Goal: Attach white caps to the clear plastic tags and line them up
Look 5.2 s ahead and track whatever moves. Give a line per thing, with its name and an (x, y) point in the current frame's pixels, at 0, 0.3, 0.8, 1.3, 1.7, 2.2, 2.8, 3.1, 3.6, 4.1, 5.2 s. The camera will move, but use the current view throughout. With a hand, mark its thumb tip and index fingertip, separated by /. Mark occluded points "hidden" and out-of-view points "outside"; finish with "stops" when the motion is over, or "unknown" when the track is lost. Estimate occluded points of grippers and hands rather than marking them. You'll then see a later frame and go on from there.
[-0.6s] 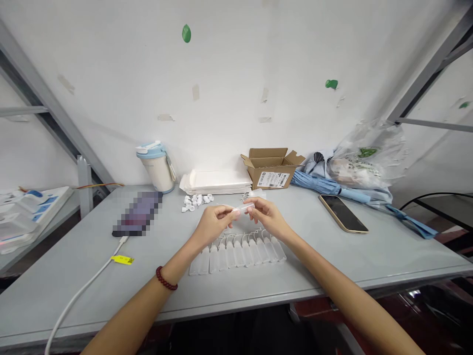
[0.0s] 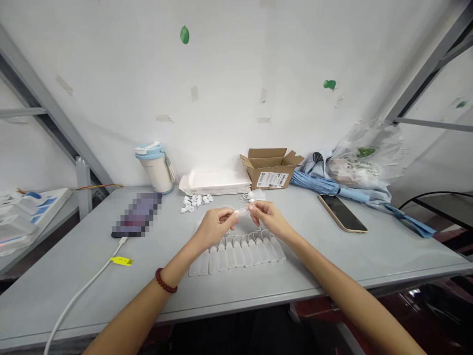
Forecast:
clear plastic dropper bottle: (245, 211) (245, 212) (243, 213) (239, 215) (243, 214) (245, 215) (259, 198) (262, 201) (259, 207) (262, 210) (262, 210)
clear plastic dropper bottle: hidden hidden hidden hidden hidden hidden (226, 225) (226, 225) (226, 225) (226, 225) (239, 212)
small white cap: (236, 212) (237, 214) (236, 215) (232, 216) (237, 214) (237, 215) (252, 198) (254, 201) (252, 206) (253, 210) hidden
left hand: (240, 215)/(238, 225) (239, 217)/(238, 223) (238, 211)/(238, 225) (236, 210)/(232, 226) (239, 214)/(233, 228) (237, 217)/(234, 227) (195, 206)/(200, 206) (185, 211)/(195, 206) (192, 209)/(196, 208) (195, 210)/(199, 206) (220, 205)/(215, 211)
right hand: (248, 206)/(251, 216) (248, 205)/(257, 219) (247, 206)/(243, 210) (242, 215)/(239, 215) (245, 211)/(245, 218) (246, 208)/(255, 219) (259, 199)/(256, 194) (264, 199)/(259, 194) (258, 200)/(254, 196) (232, 227)/(225, 228) (239, 221)/(235, 221)

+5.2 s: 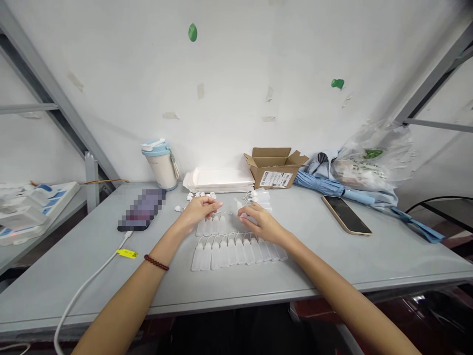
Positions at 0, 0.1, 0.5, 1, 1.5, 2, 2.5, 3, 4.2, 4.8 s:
clear plastic dropper bottle: (242, 210) (243, 209) (239, 215) (245, 217) (249, 216) (250, 216) (250, 215) (246, 215) (243, 213) (242, 211)
small white cap: (220, 204) (224, 209) (227, 207) (234, 212) (235, 215) (236, 215) (236, 212) (237, 215) (235, 213) (234, 211)
left hand: (223, 203)/(218, 208) (228, 204)/(225, 210) (232, 207)/(231, 204) (240, 218)/(238, 219) (239, 210)/(238, 221) (239, 211)/(237, 221) (239, 213)/(239, 213) (239, 212)/(237, 223) (241, 214)/(238, 221) (238, 205)/(235, 223)
right hand: (241, 219)/(237, 219) (243, 219)/(240, 220) (244, 226)/(240, 228) (248, 227)/(248, 228) (243, 219)/(246, 216) (243, 220)/(247, 218) (244, 216)/(247, 214) (243, 218)/(246, 215) (246, 212)/(247, 212) (246, 211)/(248, 212)

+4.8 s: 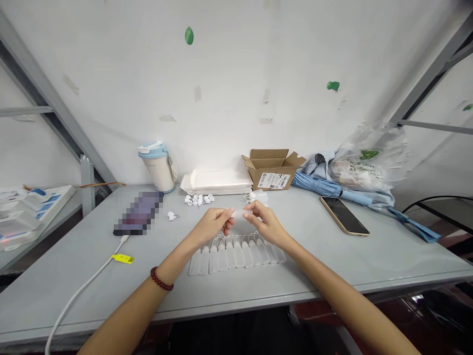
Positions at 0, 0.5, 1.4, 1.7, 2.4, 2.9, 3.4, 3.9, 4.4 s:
clear plastic dropper bottle: (240, 213) (243, 214) (263, 203) stops
clear plastic dropper bottle: hidden hidden (221, 227) (221, 227) (221, 227) (221, 227) (223, 226) (233, 220) (238, 217)
small white cap: (232, 213) (235, 214) (254, 201) (256, 204) stops
small white cap: hidden hidden hidden hidden hidden hidden hidden (211, 205) (223, 211)
left hand: (236, 208)/(233, 225) (236, 215)/(236, 222) (179, 214)/(186, 211) (190, 209)/(197, 205) (197, 207)/(205, 203) (206, 206)/(213, 202) (205, 204)/(213, 200) (212, 205)/(216, 200) (226, 209)/(222, 203)
right hand: (244, 213)/(246, 214) (245, 211)/(247, 214) (263, 206)/(265, 202) (267, 206)/(264, 203) (264, 206)/(263, 205) (231, 245)/(224, 227) (228, 247)/(218, 232) (231, 230)/(229, 230) (239, 226)/(235, 229)

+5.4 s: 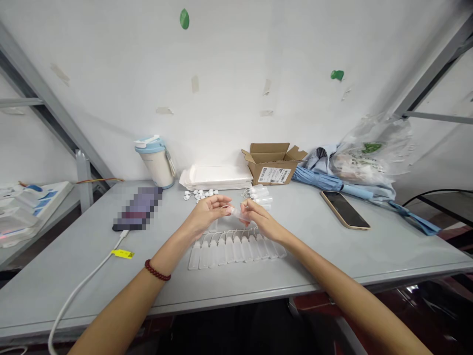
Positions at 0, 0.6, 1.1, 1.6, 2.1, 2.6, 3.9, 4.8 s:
left hand: (234, 210)/(232, 201) (235, 209)/(232, 205) (237, 209)/(232, 220) (239, 213)/(235, 218) (239, 214)/(234, 224) (238, 209)/(229, 224) (238, 214)/(234, 216) (238, 207)/(236, 219)

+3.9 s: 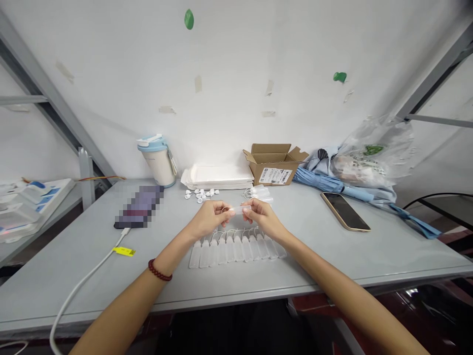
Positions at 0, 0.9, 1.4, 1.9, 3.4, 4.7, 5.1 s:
clear plastic dropper bottle: (239, 210) (240, 209) (244, 209) (247, 206) (268, 210) (264, 211) (264, 212)
small white cap: (231, 210) (234, 209) (237, 209) (240, 206) (260, 211) stops
left hand: (239, 213)/(235, 216) (239, 207)/(236, 218) (243, 210)/(239, 222) (235, 202)/(233, 211) (211, 206)/(217, 207) (215, 211)/(210, 222) (218, 219)/(207, 230)
right hand: (242, 209)/(242, 209) (244, 207)/(245, 209) (247, 201)/(255, 212) (250, 200)/(255, 206) (267, 212)/(269, 208) (261, 204)/(267, 208) (259, 205)/(265, 210)

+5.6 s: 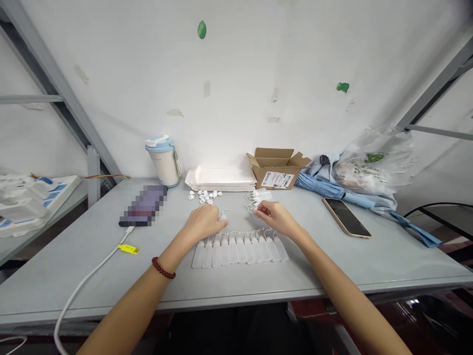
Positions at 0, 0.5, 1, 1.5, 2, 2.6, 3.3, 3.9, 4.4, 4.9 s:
clear plastic dropper bottle: (223, 218) (228, 206) (245, 212) (246, 211) (246, 211) (245, 211) (245, 214) (245, 216) (247, 219) (251, 223)
small white cap: hidden (220, 208) (223, 208) (225, 207) (228, 207) (229, 205) (234, 209) (236, 209) (240, 211) (243, 216)
left hand: (224, 222)/(213, 231) (229, 209)/(222, 214) (247, 216)/(245, 221) (232, 216)/(235, 208) (232, 208)/(233, 201) (237, 205)/(233, 205) (242, 211)/(241, 207) (242, 213)/(240, 209) (241, 214)/(245, 210) (243, 217)/(247, 214)
right hand: (255, 211)/(259, 217) (248, 216)/(251, 219) (242, 220)/(241, 221) (243, 218)/(242, 217) (243, 219)/(241, 217) (242, 218)/(239, 215) (242, 220)/(240, 218) (244, 220)/(244, 228) (246, 215)/(246, 227) (248, 211)/(244, 220)

